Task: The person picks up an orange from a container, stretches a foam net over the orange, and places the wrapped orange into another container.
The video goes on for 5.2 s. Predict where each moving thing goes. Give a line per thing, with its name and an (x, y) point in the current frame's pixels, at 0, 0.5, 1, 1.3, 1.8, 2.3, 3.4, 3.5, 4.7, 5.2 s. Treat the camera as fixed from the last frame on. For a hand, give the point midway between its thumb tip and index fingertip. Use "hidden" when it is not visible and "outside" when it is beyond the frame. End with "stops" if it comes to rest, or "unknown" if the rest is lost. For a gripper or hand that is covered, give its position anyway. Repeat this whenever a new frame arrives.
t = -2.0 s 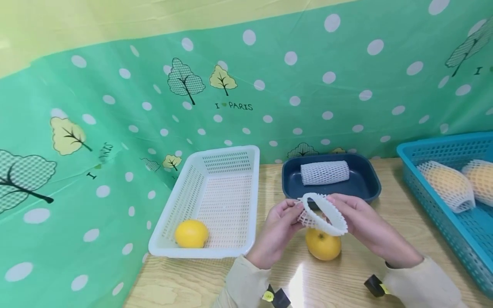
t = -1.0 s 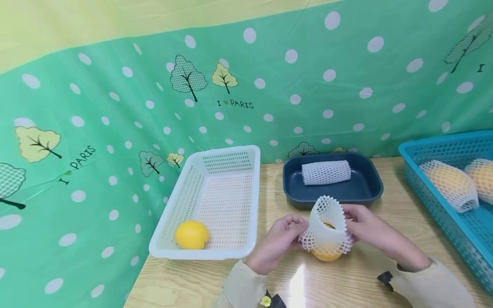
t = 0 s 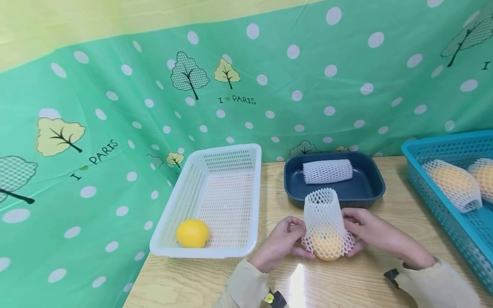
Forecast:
white foam net sleeve: (326, 225) (327, 224) (328, 223) (327, 222) (327, 223) (328, 224) (331, 227) (330, 228) (329, 233) (328, 237)
left hand: (306, 231) (308, 224) (321, 241) (323, 244) (324, 244) (324, 247) (328, 238) (328, 239) (326, 238) (326, 242)
right hand: (335, 223) (337, 220) (338, 220) (337, 222) (331, 231) (327, 235) (329, 239) (329, 241) (329, 232) (328, 238)

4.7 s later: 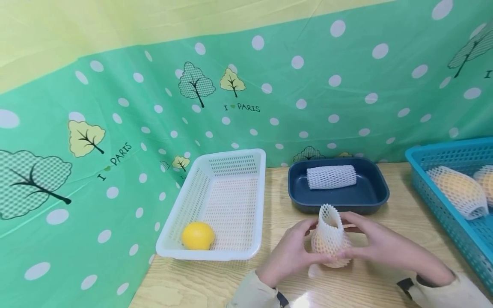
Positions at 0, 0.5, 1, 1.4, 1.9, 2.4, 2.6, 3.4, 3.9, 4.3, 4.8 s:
white foam net sleeve: (331, 237) (331, 241) (331, 243) (332, 237) (331, 229) (330, 227) (329, 226) (333, 229) (335, 223) (339, 220) (361, 217)
orange: (331, 244) (331, 244) (331, 244) (331, 237) (331, 227) (329, 225) (328, 225) (332, 225) (334, 220) (339, 216) (360, 213)
left hand: (328, 242) (329, 246) (328, 249) (327, 244) (323, 232) (321, 232) (320, 230) (321, 224) (323, 220) (326, 217) (348, 213)
right hand: (332, 236) (330, 242) (333, 246) (332, 238) (335, 222) (335, 220) (335, 219) (336, 217) (336, 212) (339, 210) (364, 206)

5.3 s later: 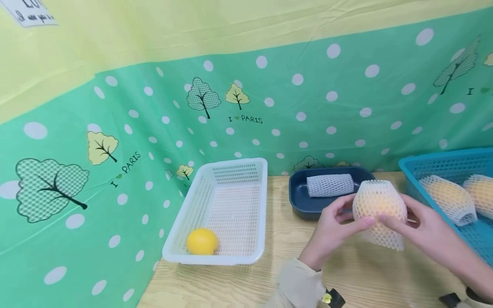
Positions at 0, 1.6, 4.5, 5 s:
white foam net sleeve: (380, 213) (446, 206) hidden (450, 221)
orange: (379, 209) (445, 203) hidden (455, 222)
left hand: (368, 209) (428, 206) (459, 233) (446, 229)
right hand: (382, 204) (450, 195) unknown

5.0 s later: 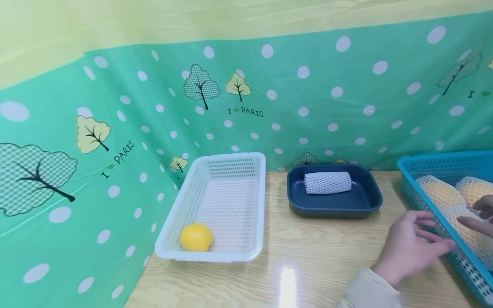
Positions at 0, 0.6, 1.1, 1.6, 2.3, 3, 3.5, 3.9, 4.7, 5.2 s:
left hand: (446, 230) (401, 217) (370, 217) (351, 217) (327, 213) (293, 201) (261, 203) (245, 207) (208, 223) (201, 232)

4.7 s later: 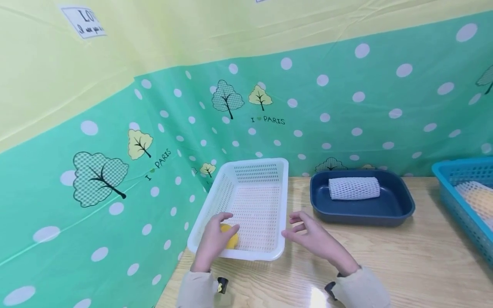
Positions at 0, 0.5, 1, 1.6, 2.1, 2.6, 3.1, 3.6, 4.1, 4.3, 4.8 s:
orange: (226, 237) (225, 236) (227, 236) (230, 236) (234, 237) (234, 234) (240, 227) (248, 218) (257, 216) (263, 215) (275, 211)
left hand: (233, 223) (226, 231) (229, 234) (232, 231) (236, 234) (237, 231) (242, 221) (250, 213) (260, 209) (264, 208) (277, 205)

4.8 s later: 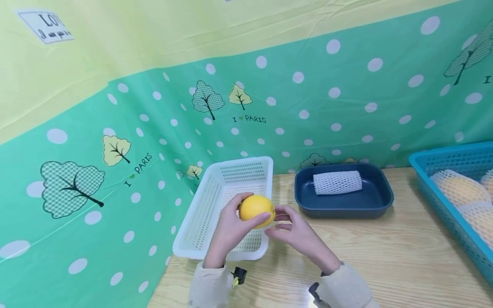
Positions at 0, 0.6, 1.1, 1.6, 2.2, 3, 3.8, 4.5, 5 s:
orange: (257, 211) (268, 210) (280, 211) (296, 219) (310, 225) (322, 233) (325, 238) stops
left hand: (259, 205) (269, 204) (279, 207) (294, 217) (309, 223) (322, 231) (328, 237) stops
right hand: (265, 220) (268, 213) (282, 213) (298, 219) (310, 226) (321, 234) (325, 239) (324, 237) (322, 207)

